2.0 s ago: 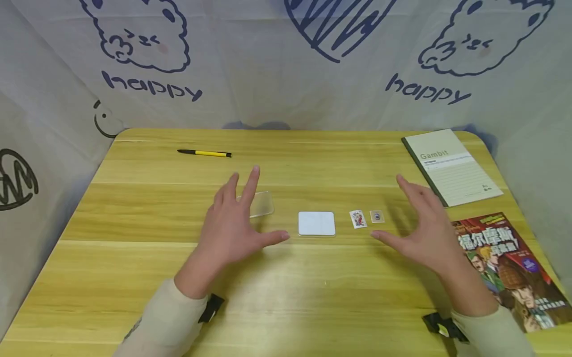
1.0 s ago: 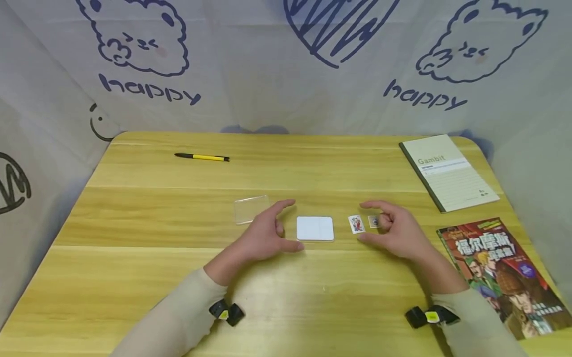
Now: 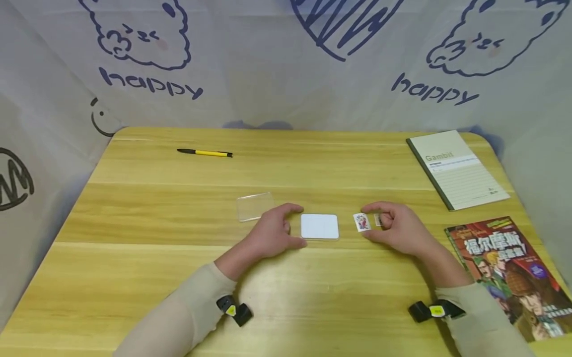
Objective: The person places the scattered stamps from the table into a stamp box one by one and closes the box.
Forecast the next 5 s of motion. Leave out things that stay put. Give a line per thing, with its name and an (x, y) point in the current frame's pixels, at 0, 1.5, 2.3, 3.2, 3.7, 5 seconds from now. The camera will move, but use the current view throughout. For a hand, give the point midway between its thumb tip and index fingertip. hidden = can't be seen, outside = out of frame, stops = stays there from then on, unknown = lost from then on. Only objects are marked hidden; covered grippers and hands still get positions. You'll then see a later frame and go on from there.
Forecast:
white stamp with red picture: (362, 222) (344, 220) (318, 224) (313, 225) stops
right hand: (355, 221) (339, 221) (315, 224) (311, 224) (311, 223) (352, 218)

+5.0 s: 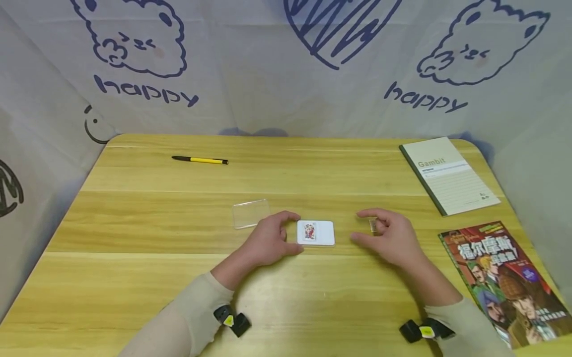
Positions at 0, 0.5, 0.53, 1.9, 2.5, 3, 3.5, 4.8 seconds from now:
small brown stamp: (374, 225) (374, 225) (374, 225) (375, 225) (365, 224) (342, 227) (332, 231) (327, 231)
right hand: (348, 223) (366, 222) (366, 222) (371, 222) (360, 221) (341, 225) (331, 228) (326, 227)

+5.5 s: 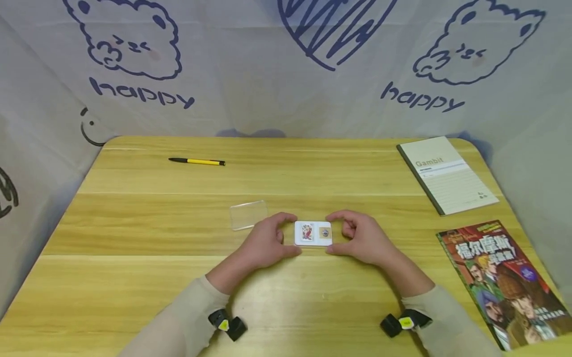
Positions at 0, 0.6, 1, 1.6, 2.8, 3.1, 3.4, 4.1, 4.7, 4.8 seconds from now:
clear plastic box lid: (248, 214) (248, 214) (247, 215) (248, 217) (289, 220) (302, 224) (310, 226) (313, 230) stops
left hand: (296, 231) (256, 218) (240, 216) (241, 219) (276, 222) (288, 224) (297, 225) (299, 229) stops

